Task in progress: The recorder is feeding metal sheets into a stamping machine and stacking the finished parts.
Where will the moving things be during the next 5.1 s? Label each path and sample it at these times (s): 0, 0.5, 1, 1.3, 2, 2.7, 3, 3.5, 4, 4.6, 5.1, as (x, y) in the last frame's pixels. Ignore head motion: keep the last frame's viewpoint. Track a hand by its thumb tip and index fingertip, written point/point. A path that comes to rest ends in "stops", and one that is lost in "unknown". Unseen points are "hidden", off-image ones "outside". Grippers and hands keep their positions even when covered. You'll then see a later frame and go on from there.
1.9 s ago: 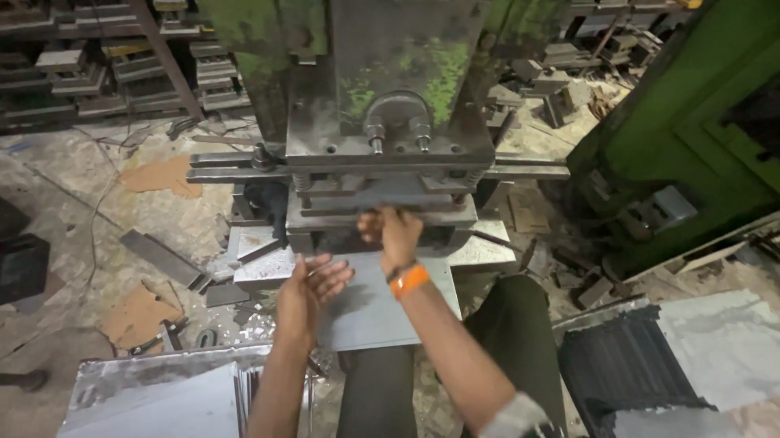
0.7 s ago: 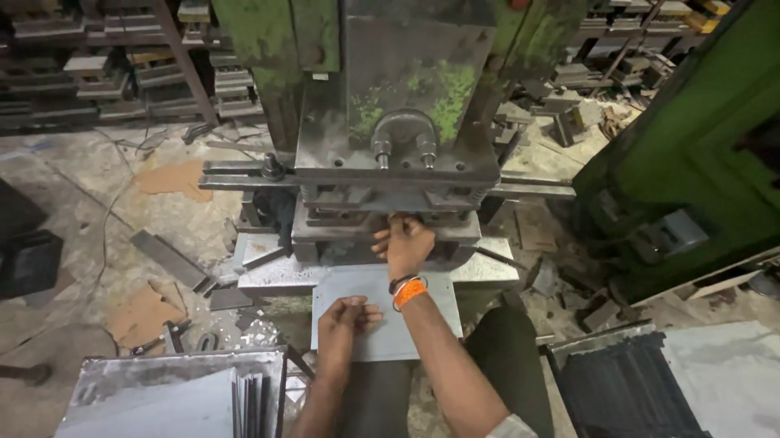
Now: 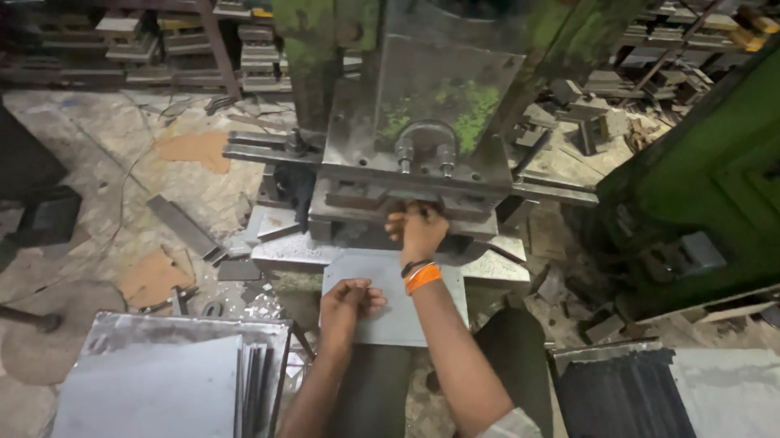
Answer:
grey metal sheet: (412, 198) (400, 257) (394, 302) (394, 302) (394, 302) (394, 302) (394, 302) (394, 302) (394, 302) hidden hidden
grey metal sheet: (152, 393) (152, 393) (203, 418) (278, 341) (417, 201) (426, 190) (421, 191) (411, 201) (369, 273) (389, 317) (389, 317)
grey metal sheet: hidden hidden hidden (169, 373) (169, 373) (169, 373) (169, 373) (169, 373) (169, 373) (191, 409) (353, 279)
left hand: (360, 286)/(368, 283) (180, 284)/(185, 280) (247, 367)/(206, 361) (200, 367)/(191, 364) (334, 238)/(351, 239) (349, 275)/(360, 272) (348, 279)/(359, 277) (348, 283)/(359, 280) (210, 282)/(201, 286) (239, 351)/(202, 342) (298, 299)/(302, 280)
right hand: (414, 207)/(411, 206) (416, 297)/(412, 314) (287, 434)/(279, 426) (357, 359)/(352, 349) (417, 216)/(412, 218) (420, 204)/(412, 208) (415, 204)/(407, 208) (409, 206)/(400, 207) (412, 275)/(407, 289) (282, 418)/(273, 412) (412, 320)/(415, 322)

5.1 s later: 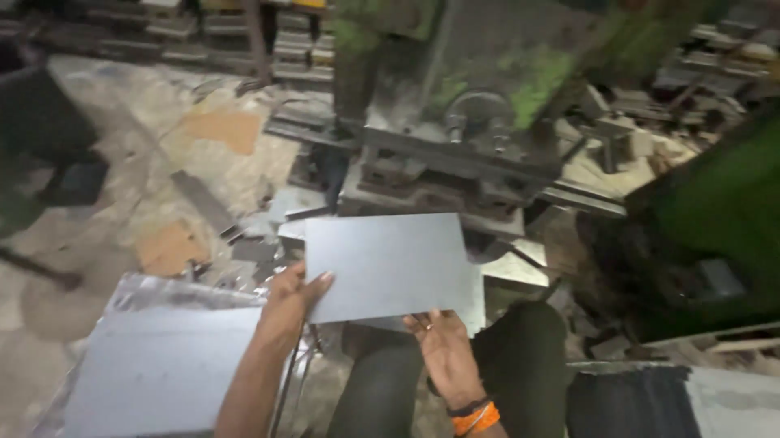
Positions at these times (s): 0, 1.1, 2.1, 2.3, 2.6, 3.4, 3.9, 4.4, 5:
grey metal sheet: (388, 265) (448, 188) (441, 190) (436, 198) (438, 200) (401, 293) stops
grey metal sheet: (165, 371) (165, 371) (165, 371) (165, 371) (165, 371) (165, 371) (222, 365) (426, 246) (431, 185)
left hand: (327, 282)/(331, 265) (379, 277)/(389, 273) (384, 285)/(392, 286) (381, 287)/(391, 284) (375, 283)/(386, 281) (142, 302)/(108, 290) (190, 338)/(134, 330) (371, 253)/(376, 248) (361, 256)/(373, 256)
right hand: (435, 316)/(437, 319) (448, 194)/(436, 206) (437, 200)/(425, 210) (435, 201)/(423, 213) (437, 205)/(432, 203) (340, 344)/(336, 353) (290, 378)/(283, 364) (435, 296)/(429, 299) (432, 194)/(427, 198)

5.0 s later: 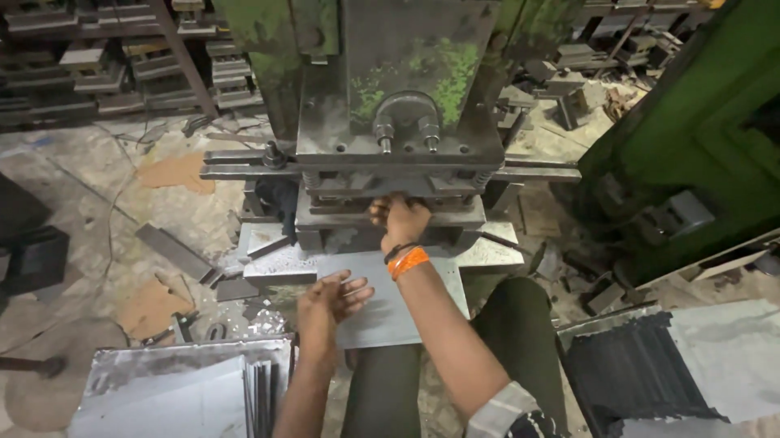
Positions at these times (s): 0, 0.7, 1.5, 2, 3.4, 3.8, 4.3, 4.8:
grey metal sheet: (392, 186) (399, 185) (393, 195) (393, 230) (398, 304) stops
grey metal sheet: (165, 404) (165, 404) (165, 404) (165, 404) (396, 244) (403, 189) stops
left hand: (332, 277)/(347, 273) (357, 286)/(368, 280) (368, 300)/(373, 293) (255, 311)/(259, 306) (342, 259)/(341, 242) (338, 271)/(347, 266) (382, 291)/(389, 287) (383, 295)/(391, 293)
right hand: (396, 194)/(391, 200) (398, 197)/(389, 206) (389, 200)/(382, 209) (402, 268)/(390, 275) (418, 281)/(407, 281) (409, 200)/(402, 200) (414, 202)/(408, 206) (408, 206)/(403, 217)

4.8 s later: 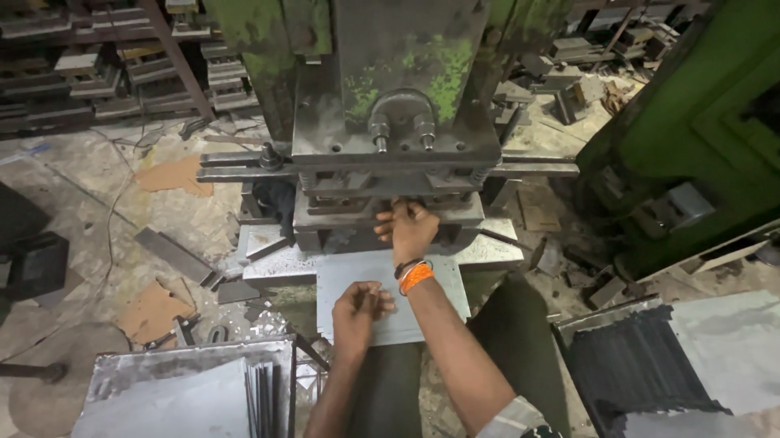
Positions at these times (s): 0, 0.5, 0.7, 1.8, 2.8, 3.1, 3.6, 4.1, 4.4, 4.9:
grey metal sheet: (392, 186) (389, 191) (388, 197) (388, 285) stops
grey metal sheet: (165, 405) (165, 405) (165, 405) outside (394, 231) (388, 189) (390, 177) (390, 174) (389, 173) (381, 173)
left hand: (373, 289)/(381, 287) (370, 291)/(378, 289) (368, 292)/(376, 290) (192, 395)/(135, 399) (345, 247)/(345, 234) (322, 239)/(331, 233) (380, 275)/(390, 269) (388, 274)/(394, 269) (386, 273)/(394, 270) (382, 275)/(389, 272)
right hand: (395, 201)/(391, 212) (390, 203)/(386, 212) (390, 204)/(385, 212) (288, 396)/(287, 383) (417, 268)/(410, 264) (400, 202)/(393, 205) (399, 192)/(396, 190) (397, 189)/(394, 192) (395, 189)/(392, 194) (392, 189)/(387, 196)

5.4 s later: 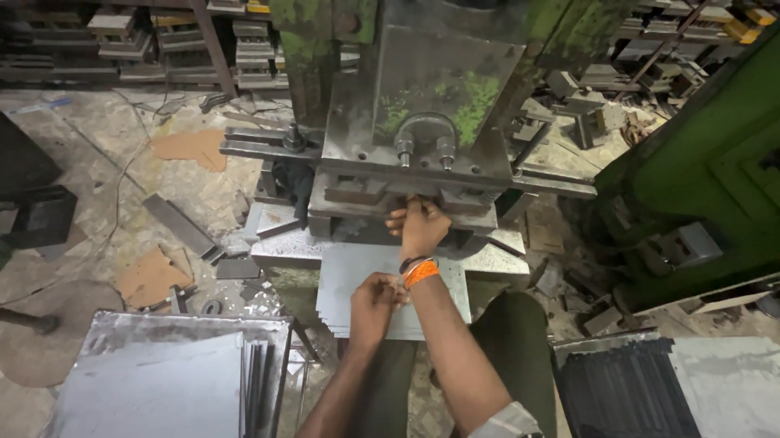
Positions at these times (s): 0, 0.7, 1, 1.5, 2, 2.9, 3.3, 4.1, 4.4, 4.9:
grey metal sheet: (412, 192) (322, 344) (390, 322) (390, 322) (390, 322) (390, 322) (390, 322) (390, 322) (390, 322) hidden
grey metal sheet: (151, 388) (151, 388) outside (311, 314) (412, 236) (409, 191) (410, 192) (409, 205) (398, 215) (360, 350)
left hand: (390, 288)/(398, 284) (109, 352)/(86, 343) (209, 387)/(160, 386) (249, 344)/(254, 331) (348, 239)/(346, 235) (386, 296)/(391, 291) (385, 294)/(391, 292) (379, 293)/(387, 292) (339, 283)/(346, 289) (103, 351)/(69, 334)
right hand: (412, 201)/(406, 205) (384, 329)/(384, 358) outside/(265, 430) (401, 336)/(395, 320) (414, 266)/(414, 274) (408, 204)/(400, 210) (408, 204)/(400, 214) (406, 208)/(400, 210) (409, 224)/(402, 228) (329, 369)/(331, 389)

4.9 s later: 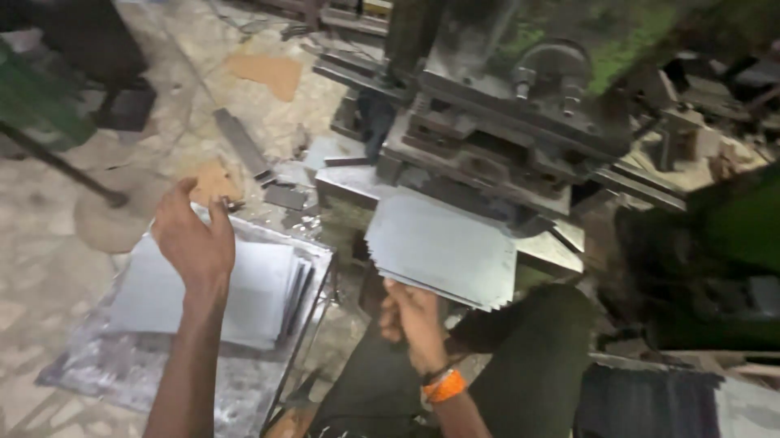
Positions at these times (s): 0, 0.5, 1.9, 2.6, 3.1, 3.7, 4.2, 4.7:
grey metal sheet: (205, 290) (233, 302) (234, 302) (226, 296) (273, 275) (467, 214) (493, 151) (493, 142)
grey metal sheet: hidden hidden (240, 303) (230, 302) (272, 259) stops
left hand: (217, 205)/(195, 182) (259, 273)/(220, 257) (163, 283)/(148, 309) (152, 281)/(145, 284) (184, 282)/(182, 269) (406, 210)/(407, 187) (425, 224)/(441, 223) (444, 248)/(452, 246)
right hand: (390, 283)/(386, 302) (303, 335)/(302, 329) (300, 329)/(306, 329) (300, 327)/(307, 327) (346, 300)/(348, 292) (474, 267)/(475, 266) (494, 159)/(482, 163) (500, 156)/(493, 157)

